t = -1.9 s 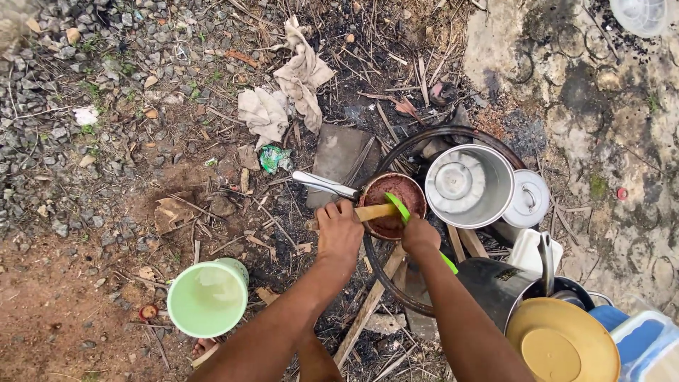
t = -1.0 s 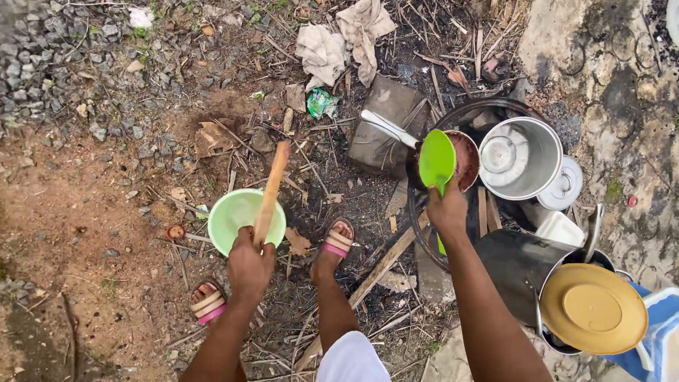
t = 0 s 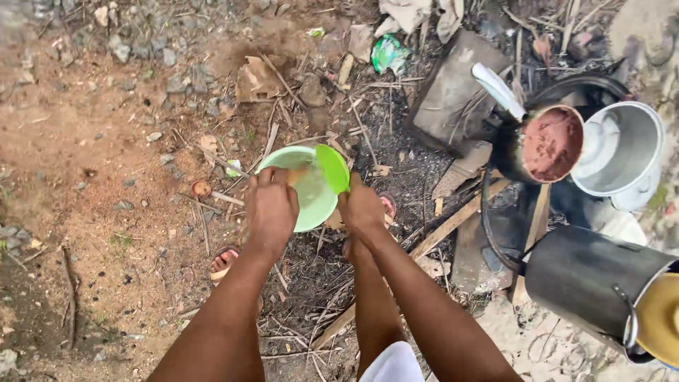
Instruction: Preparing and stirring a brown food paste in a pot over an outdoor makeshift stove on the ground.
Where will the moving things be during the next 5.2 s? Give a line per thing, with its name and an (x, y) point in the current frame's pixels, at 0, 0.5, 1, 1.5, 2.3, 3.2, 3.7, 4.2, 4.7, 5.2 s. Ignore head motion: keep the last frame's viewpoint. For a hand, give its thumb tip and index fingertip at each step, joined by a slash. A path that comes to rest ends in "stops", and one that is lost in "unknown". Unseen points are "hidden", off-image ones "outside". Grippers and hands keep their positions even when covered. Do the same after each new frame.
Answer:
green plastic scoop: (335, 174) (530, 179) (495, 180) (485, 188) (515, 177) outside outside outside (661, 371) outside
small saucepan with silver handle: (543, 144) (543, 144) (523, 156) (516, 150) (507, 151) (566, 190) stops
left hand: (288, 188)/(286, 173) (461, 139)/(466, 114) (459, 135)/(453, 112) (453, 126)/(452, 115) (451, 133)/(448, 116) (556, 294)/(577, 273) outside (615, 323)/(652, 297) (604, 326)/(638, 292) (599, 322)/(635, 290)
right hand: (343, 194)/(352, 185) (519, 204)/(542, 191) (494, 191)/(509, 175) (478, 180)/(485, 187) (520, 174)/(500, 175) outside outside outside (668, 376)/(654, 370) outside

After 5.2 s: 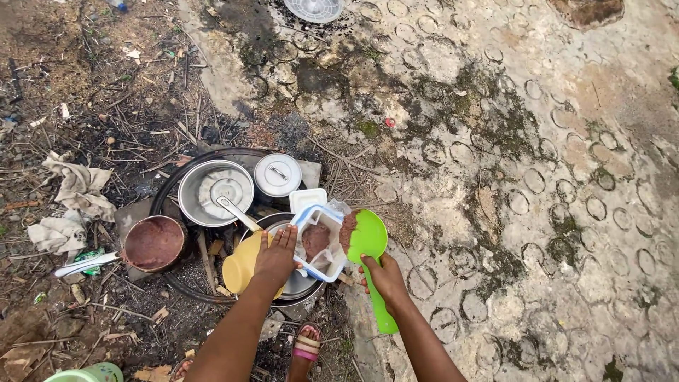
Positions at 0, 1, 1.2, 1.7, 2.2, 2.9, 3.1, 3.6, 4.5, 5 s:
green plastic scoop: (370, 255) (403, 262) (401, 281) (416, 265) (371, 252) (399, 256) (406, 254) (397, 239) (374, 260) (420, 242)
clear plastic liner bag: (321, 242) (337, 245) (336, 250) (339, 248) (334, 249) (332, 247) (331, 245) (333, 238) (318, 238) (329, 241)
left hand: (301, 265)/(294, 226) (322, 284)/(327, 281) (318, 298)/(326, 296) (319, 292)/(316, 286) (325, 223)/(350, 204) (324, 223)/(322, 212) (314, 226)/(315, 220) (329, 198)/(322, 197) (278, 202)/(270, 200) (292, 234)/(293, 228)
right hand: (363, 257)/(362, 260) (377, 262)/(388, 262) (377, 282)/(392, 279) (399, 257)/(402, 256) (347, 257)/(364, 253) (374, 256)/(380, 254) (381, 253)/(386, 249) (378, 242)/(381, 237) (355, 255)/(357, 254) (397, 240)/(404, 237)

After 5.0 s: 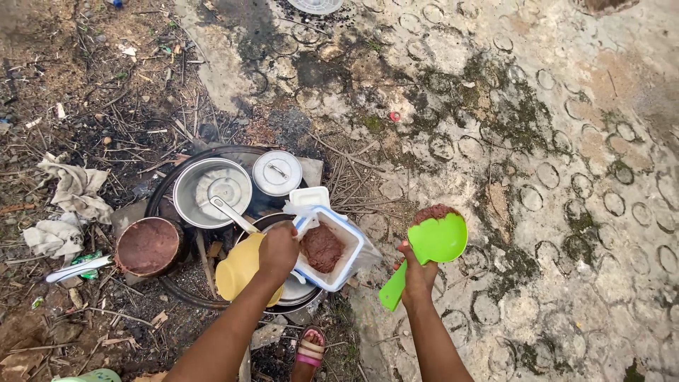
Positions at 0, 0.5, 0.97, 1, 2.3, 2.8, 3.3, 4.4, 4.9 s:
green plastic scoop: (428, 247) (380, 250) (370, 270) (370, 270) (386, 275) (408, 275) (388, 295) (186, 253) (215, 232)
small saucepan with silver handle: (149, 246) (149, 246) (149, 246) (149, 246) (149, 246) (149, 246) (149, 246) (127, 251) (205, 232)
clear plastic liner bag: (330, 248) (328, 242) (325, 243) (325, 242) (330, 239) (330, 240) (312, 308) stops
left hand: (292, 239)/(293, 233) (291, 231)/(291, 223) (302, 219)/(295, 219) (300, 218)/(293, 219) (304, 209)/(302, 203) (304, 279)/(312, 274) (281, 308)/(277, 305) (75, 279)/(68, 270) (148, 256)/(151, 246)
right hand: (403, 246)/(410, 242) (355, 252)/(366, 245) (341, 274)/(356, 264) (341, 275)/(356, 265) (359, 275)/(368, 270) (379, 274)/(384, 270) (367, 304)/(364, 299) (177, 258)/(184, 258) (210, 232)/(211, 232)

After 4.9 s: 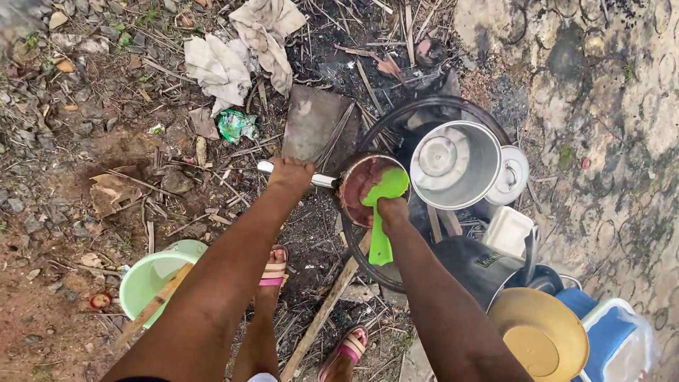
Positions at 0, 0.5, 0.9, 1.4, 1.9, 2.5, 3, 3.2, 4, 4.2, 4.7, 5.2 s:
green plastic scoop: (385, 199) (376, 195) (395, 223) outside outside outside outside outside outside outside outside outside
small saucepan with silver handle: (372, 191) (377, 182) (371, 190) (391, 292) outside outside outside outside outside outside outside (348, 240)
left hand: (301, 181)/(305, 168) (298, 197)/(306, 167) (303, 185)/(307, 182) outside/(300, 356) outside outside outside outside outside outside outside (348, 311)/(329, 296)
right hand: (380, 197)/(377, 195) (368, 193)/(364, 191) (389, 225)/(381, 220) outside outside outside outside outside outside outside outside outside

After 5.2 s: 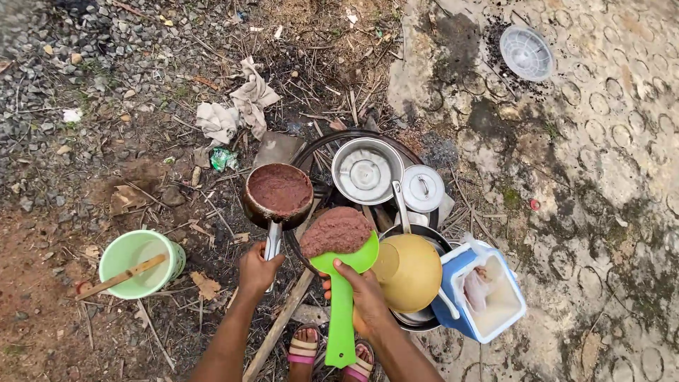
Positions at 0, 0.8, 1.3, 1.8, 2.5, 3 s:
green plastic scoop: (343, 278) (331, 240) (384, 260) (561, 317) (569, 299) (568, 306)
small saucepan with silver handle: (278, 195) (289, 173) (296, 170) (334, 191) stops
clear plastic liner bag: (485, 291) (485, 291) (485, 291) (454, 264) (443, 257) (461, 264)
left hand: (279, 257)/(269, 249) (285, 234)/(278, 226) (291, 236)/(280, 221) (455, 276)/(454, 267) (434, 264)/(432, 254) (475, 325)/(486, 315)
right hand: (335, 262)/(328, 261) (327, 232)/(321, 237) (384, 244)/(374, 246) (574, 303)/(547, 293) (578, 282)/(547, 280) (573, 290)/(546, 289)

